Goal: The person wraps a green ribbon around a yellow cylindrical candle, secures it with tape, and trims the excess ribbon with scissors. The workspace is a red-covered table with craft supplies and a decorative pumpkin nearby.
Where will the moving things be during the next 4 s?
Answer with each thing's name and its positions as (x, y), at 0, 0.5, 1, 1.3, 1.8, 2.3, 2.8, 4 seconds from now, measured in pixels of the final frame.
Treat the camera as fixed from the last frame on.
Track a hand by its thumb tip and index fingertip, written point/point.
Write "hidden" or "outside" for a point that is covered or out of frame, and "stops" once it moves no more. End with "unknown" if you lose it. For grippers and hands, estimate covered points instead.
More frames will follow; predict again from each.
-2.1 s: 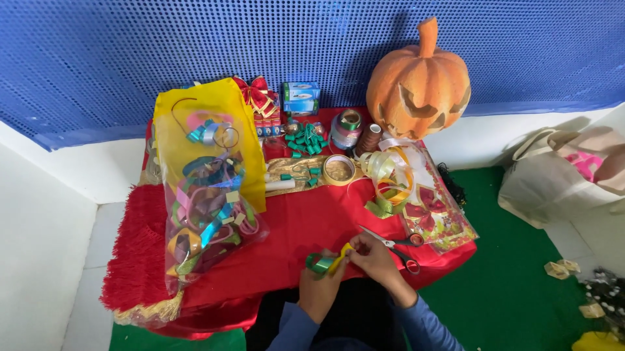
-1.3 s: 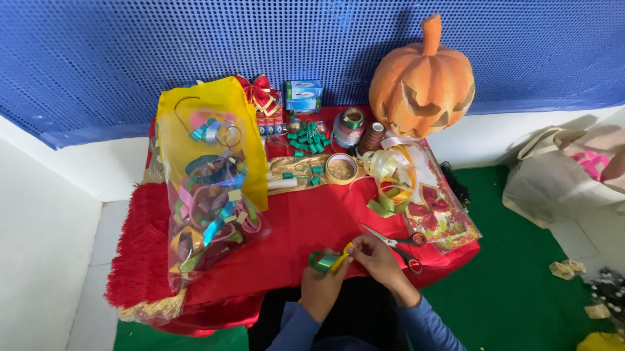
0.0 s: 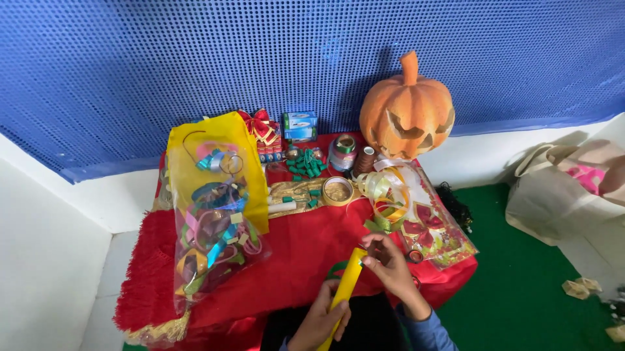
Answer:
green ribbon: (338, 268) (352, 270) (351, 271) (350, 272) (346, 276) (345, 281) (344, 283) (344, 288)
left hand: (347, 300)/(346, 291) (333, 288)/(344, 292) (346, 302)/(346, 297) (338, 294)/(332, 267) (341, 294)/(338, 284) (332, 286)/(343, 288) (326, 284)/(340, 299) (330, 289)/(349, 300)
right hand: (364, 257)/(363, 241) (364, 266)/(359, 262) (358, 272)/(360, 270) (357, 273)/(358, 273) (350, 282)/(350, 281) (350, 281)/(349, 282) (349, 283)/(350, 287) (346, 287)/(344, 286)

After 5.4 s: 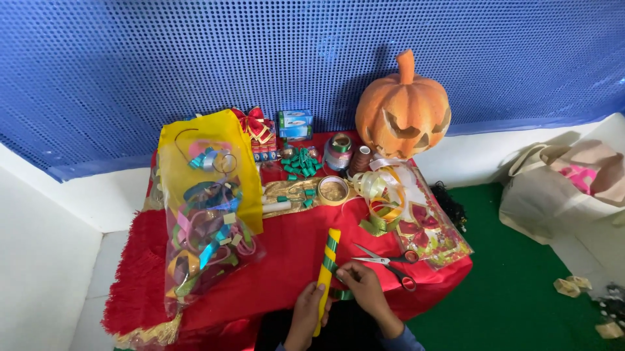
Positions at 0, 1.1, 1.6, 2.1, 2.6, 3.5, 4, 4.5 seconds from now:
yellow cylindrical candle: (324, 282) (323, 286) (325, 292) (331, 287) (335, 267) (331, 272) (338, 262) (336, 262)
green ribbon: (334, 270) (332, 276) (330, 277) (334, 277) (336, 263) (334, 263) (339, 259) (338, 258)
left hand: (322, 283)/(328, 293) (317, 284)/(332, 297) (319, 290)/(324, 307) (321, 284)/(337, 305) (323, 287)/(333, 290) (319, 282)/(337, 303) (325, 291)/(327, 305) (327, 293)/(328, 293)
right hand: (338, 271)/(339, 277) (339, 280)/(341, 288) (332, 284)/(323, 284) (339, 282)/(329, 281) (340, 272)/(335, 264) (334, 281)/(327, 278) (336, 279)/(332, 271) (337, 279)/(339, 277)

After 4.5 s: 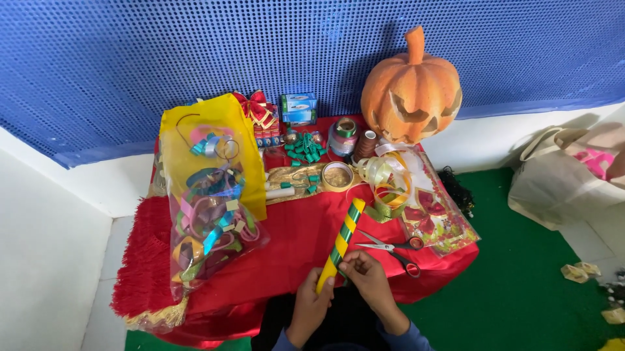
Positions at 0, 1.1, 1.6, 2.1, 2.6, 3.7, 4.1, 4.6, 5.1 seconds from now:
yellow cylindrical candle: (340, 248) (339, 249) (333, 247) (327, 245) (332, 247) (333, 248) (335, 250) (349, 242) (339, 238)
green ribbon: (342, 244) (341, 243) (334, 239) (328, 238) (334, 240) (335, 240) (337, 244) (349, 242) (340, 236)
left hand: (331, 278)/(332, 278) (331, 280)/(335, 276) (322, 276)/(332, 281) (314, 270)/(328, 286) (307, 267)/(330, 277) (315, 266)/(326, 281) (320, 265)/(330, 280) (331, 279)/(336, 272) (330, 277)/(339, 284)
right hand: (341, 264)/(343, 263) (342, 266)/(355, 234) (333, 275)/(345, 243) (334, 275)/(340, 250) (333, 273)/(334, 257) (332, 276)/(341, 248) (331, 278)/(327, 264) (340, 267)/(338, 257) (338, 270)/(336, 253)

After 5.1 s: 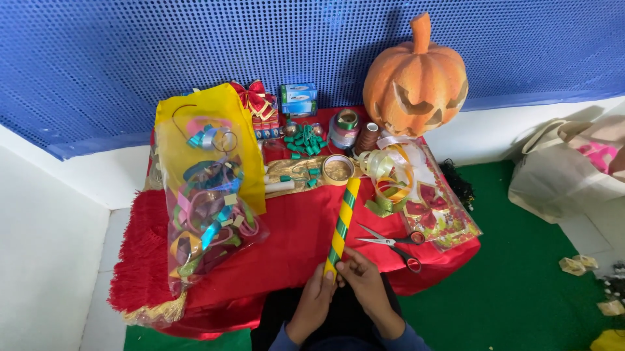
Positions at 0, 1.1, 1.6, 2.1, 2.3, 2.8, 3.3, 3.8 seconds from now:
yellow cylindrical candle: (340, 232) (338, 235) (345, 231) (333, 229) (335, 229) (337, 232) (341, 239) (307, 218)
green ribbon: (341, 230) (337, 238) (345, 233) (333, 232) (335, 232) (337, 234) (341, 239) (307, 218)
left hand: (330, 271)/(339, 278) (322, 270)/(350, 272) (328, 273)/(339, 270) (324, 271)/(341, 271) (325, 274)/(333, 288) (330, 278)/(334, 292) (325, 281)/(329, 299) (305, 264)/(313, 276)
right hand: (338, 264)/(337, 247) (330, 277)/(326, 263) (334, 266)/(336, 259) (333, 271)/(325, 264) (333, 272)/(326, 268) (331, 274)/(333, 271) (360, 236)/(349, 230) (347, 254)/(337, 247)

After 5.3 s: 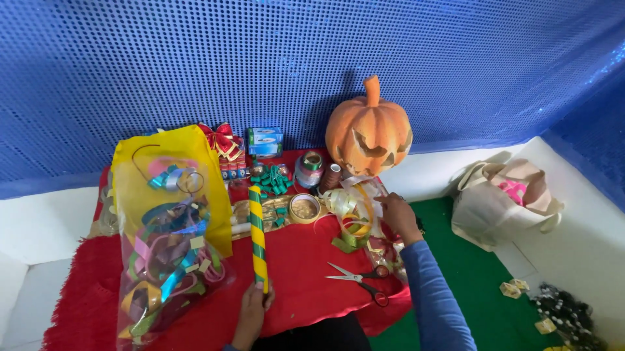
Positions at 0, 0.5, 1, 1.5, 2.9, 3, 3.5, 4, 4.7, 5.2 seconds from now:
yellow cylindrical candle: (258, 240) (259, 240) (259, 241) (254, 243) (258, 247) (258, 247) (259, 245) (262, 246) (266, 247) (265, 251)
green ribbon: (258, 240) (259, 240) (259, 241) (254, 243) (258, 247) (258, 247) (259, 245) (262, 246) (266, 247) (265, 251)
small piece of clear tape: hidden hidden (387, 203) (299, 282) (283, 289) (282, 289) (284, 288) (289, 287) hidden hidden
left hand: (260, 281)/(272, 291) (262, 281)/(274, 291) (264, 282)/(274, 292) (269, 285)/(277, 291) (281, 289)/(282, 298) (282, 289)/(284, 297) (284, 289)/(288, 293) (288, 291)/(292, 294) (292, 295)/(293, 299) (290, 295)/(293, 301)
right hand: (386, 204)/(375, 198) (376, 203)/(375, 206) (388, 208)/(388, 208) (298, 280)/(299, 280) (287, 285)/(286, 288) (288, 286)/(287, 289) (287, 286)/(288, 288) (290, 288)/(293, 286) (291, 289)/(288, 285) (293, 278)/(289, 285)

